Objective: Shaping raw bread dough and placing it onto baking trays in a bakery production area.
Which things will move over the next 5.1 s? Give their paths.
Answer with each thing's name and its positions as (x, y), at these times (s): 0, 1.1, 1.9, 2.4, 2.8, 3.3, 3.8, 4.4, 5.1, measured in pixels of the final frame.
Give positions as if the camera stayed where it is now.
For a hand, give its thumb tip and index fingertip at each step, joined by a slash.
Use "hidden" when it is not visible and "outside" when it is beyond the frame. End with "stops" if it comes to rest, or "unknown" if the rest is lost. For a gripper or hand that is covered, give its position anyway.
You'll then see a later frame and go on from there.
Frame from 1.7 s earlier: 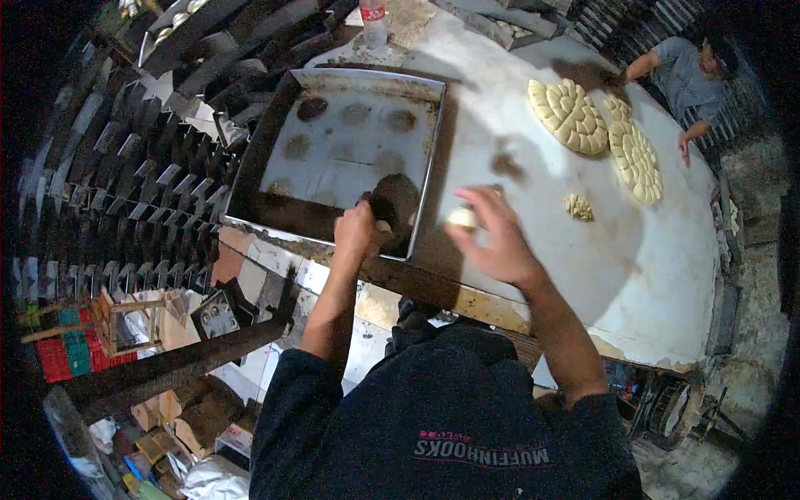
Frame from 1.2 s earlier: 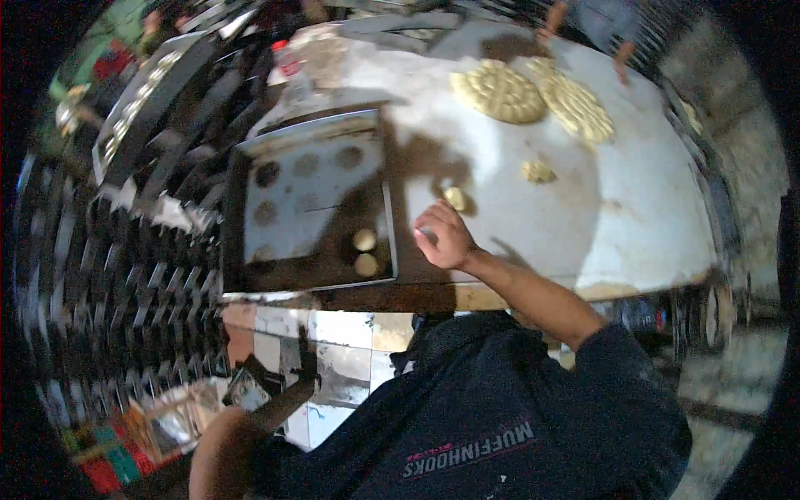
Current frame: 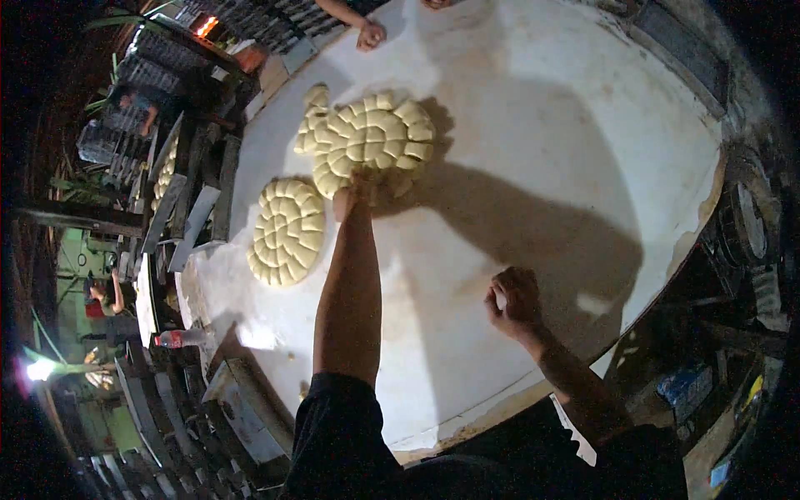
round dough ball: (301, 411) (301, 411) (301, 411) (301, 411) (301, 411) (301, 411) (378, 366) (513, 266) (554, 279)
round dough ball: hidden (343, 414) hidden hidden hidden hidden (290, 476) stops
round dough ball: hidden (480, 338) (498, 318) (489, 295) (479, 304) (273, 467) (275, 457) stops
left hand: (364, 172)/(362, 188) (355, 418)/(348, 416) (385, 408)/(381, 405) (355, 415)/(348, 408) (378, 428)/(371, 414) (293, 473)/(282, 468) (273, 451)/(256, 447) (382, 180)/(372, 190) (378, 421)/(365, 411)
right hand: (500, 290)/(504, 288) (469, 355)/(480, 339) (485, 331)/(485, 325) (475, 298)/(476, 295) (467, 317)/(464, 306) (273, 483)/(258, 477) (334, 410)/(324, 407) (504, 262)/(507, 257) (542, 269)/(555, 257)

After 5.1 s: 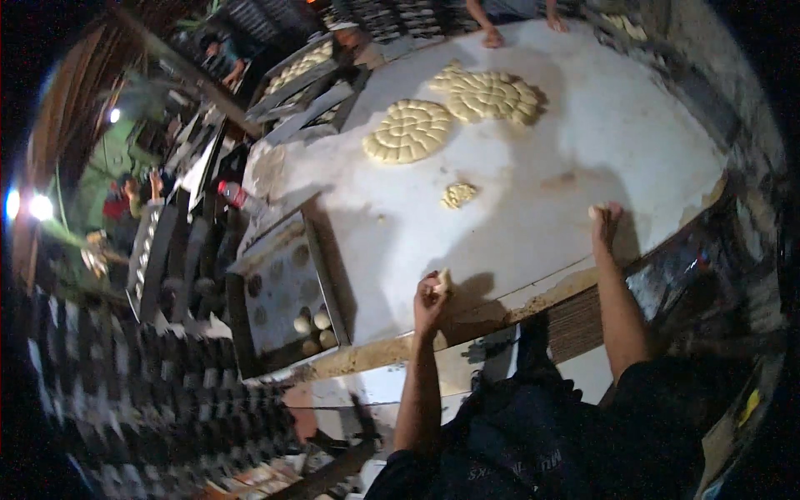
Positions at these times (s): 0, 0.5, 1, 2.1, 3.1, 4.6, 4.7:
round dough ball: (596, 212) (573, 216) (547, 221) hidden hidden hidden hidden
ragged lump of dough scraps: (459, 195) (459, 195) (459, 195) (444, 198) hidden (414, 199) (414, 199)
left hand: (442, 293)/(434, 279) (410, 273)/(402, 272) (415, 303)/(408, 303) (418, 290)/(413, 279) (495, 225)/(494, 222) (439, 277)/(429, 272) (445, 284)/(436, 277)
right hand: (589, 203)/(598, 199) (545, 230)/(553, 215) (539, 225)/(540, 218) (464, 196)/(468, 189) (505, 217)/(504, 211) (505, 254)/(506, 246) (508, 264)/(508, 255)

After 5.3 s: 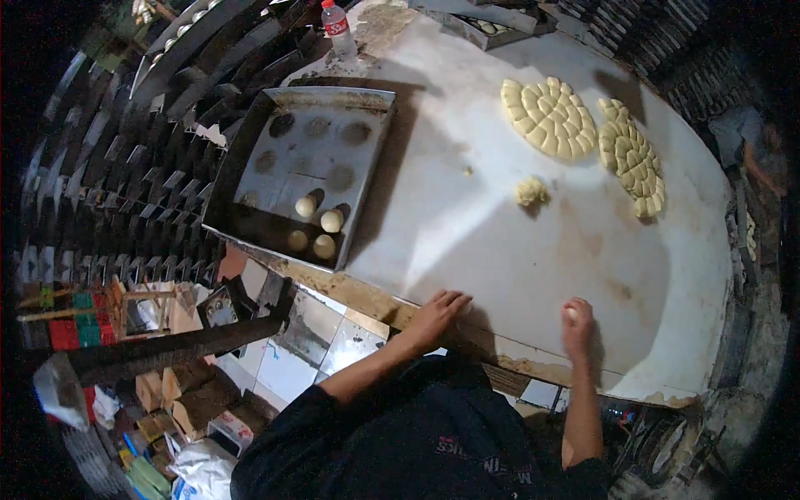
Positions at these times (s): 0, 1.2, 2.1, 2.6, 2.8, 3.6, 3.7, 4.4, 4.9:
round dough ball: (571, 312) hidden hidden (339, 188) stops
round dough ball: hidden hidden (535, 235) (487, 283) (469, 271) hidden hidden hidden (323, 152)
round dough ball: hidden hidden hidden (522, 291) (573, 310) (583, 324) (584, 318) (591, 280) (467, 207)
left hand: (457, 311)/(468, 290) (584, 250)/(584, 241) (532, 219)/(537, 217) (494, 289)/(491, 278) (473, 280)/(467, 268) (469, 284)/(468, 277) (471, 252)/(467, 246) (487, 275)/(495, 259) (330, 163)/(321, 143)
right hand: (566, 309)/(569, 305) (625, 331)/(629, 329) (628, 318)/(631, 321) (522, 299)/(541, 296) (581, 316)/(586, 315) (592, 318)/(597, 317) (602, 289)/(606, 289) (593, 278)/(595, 275) (450, 202)/(453, 183)

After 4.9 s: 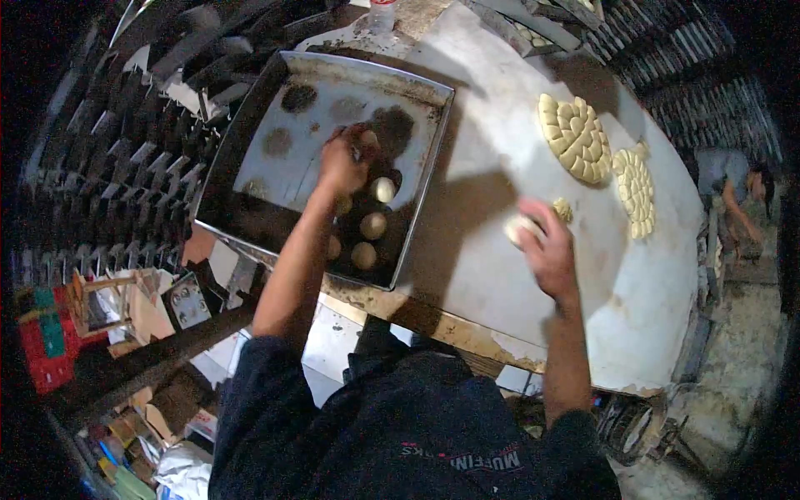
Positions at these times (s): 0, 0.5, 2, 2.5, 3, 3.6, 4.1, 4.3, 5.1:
round dough ball: (520, 229) hidden (410, 155) stops
round dough ball: hidden hidden (552, 328) (578, 333) (598, 337) (582, 325) (565, 312) (518, 276) (594, 345)
left hand: (377, 156)/(369, 131) (472, 160)/(465, 138) (535, 306)/(534, 297) (482, 287)/(491, 268) (500, 291)/(502, 282) (530, 254)/(530, 248) (517, 301)/(519, 293) (509, 284)/(509, 272) (533, 274)/(535, 243)
right hand: (526, 231)/(528, 212) (542, 256)/(549, 251) (552, 323)/(559, 317) (589, 347)/(593, 349) (586, 329)/(591, 327) (604, 293)/(606, 292) (577, 303)/(564, 298) (513, 271)/(512, 267) (594, 338)/(592, 338)

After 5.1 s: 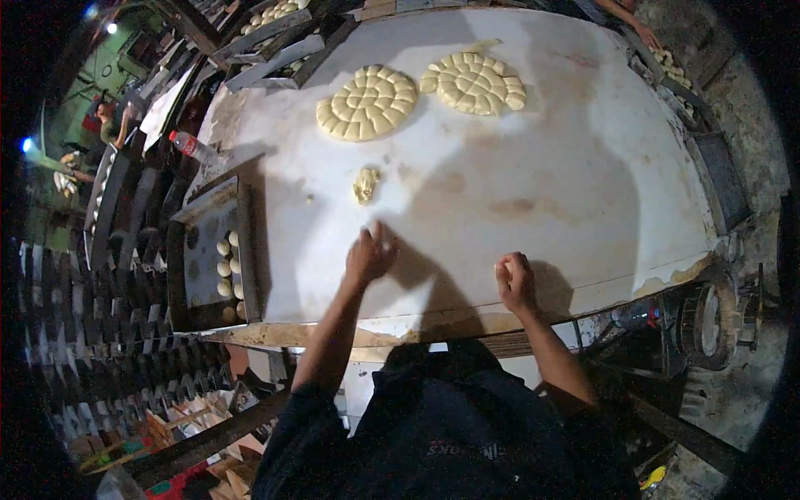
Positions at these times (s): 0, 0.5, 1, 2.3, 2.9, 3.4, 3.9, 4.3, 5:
round dough ball: (502, 270) hidden hidden (235, 201) stops
round dough ball: hidden hidden hidden hidden hidden (416, 243) (334, 266) hidden hidden
left hand: (393, 247)/(377, 221) (377, 243)/(372, 235) (371, 247)/(373, 236) (325, 173)/(322, 148) (434, 92)/(420, 87) (409, 240)/(414, 227) (341, 271)/(327, 262) (374, 244)/(357, 234) (411, 267)/(408, 257)
right hand: (503, 262)/(507, 263) (472, 250)/(477, 244) (481, 220)/(485, 217) (466, 222)/(470, 224) (545, 233)/(550, 234) (464, 235)/(476, 240) (482, 254)/(500, 250) (489, 231)/(500, 230) (462, 241)/(464, 236)

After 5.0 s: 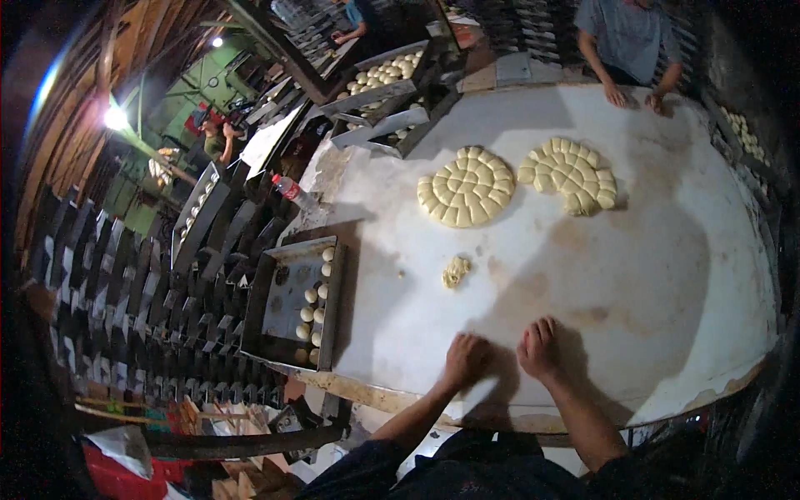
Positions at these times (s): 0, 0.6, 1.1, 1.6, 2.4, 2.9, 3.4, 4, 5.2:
round dough ball: hidden hidden hidden hidden hidden hidden (293, 273) hidden (296, 291)
round dough ball: hidden (549, 330) hidden hidden hidden hidden (449, 340) (295, 265) (294, 277)
left hand: (478, 355)/(477, 346) (463, 361)/(468, 352) (386, 343)/(390, 332) (449, 338)/(457, 330) (455, 332)/(453, 323) (453, 330)/(456, 318) (317, 277)/(308, 264) (308, 269)/(298, 250) (419, 340)/(427, 336)
right hand: (531, 339)/(534, 334) (543, 321)/(547, 323) (399, 331)/(404, 334) (524, 353)/(536, 353) (546, 341)/(552, 338) (568, 319)/(574, 318) (450, 331)/(454, 329) (404, 299)/(405, 297) (438, 346)/(448, 336)

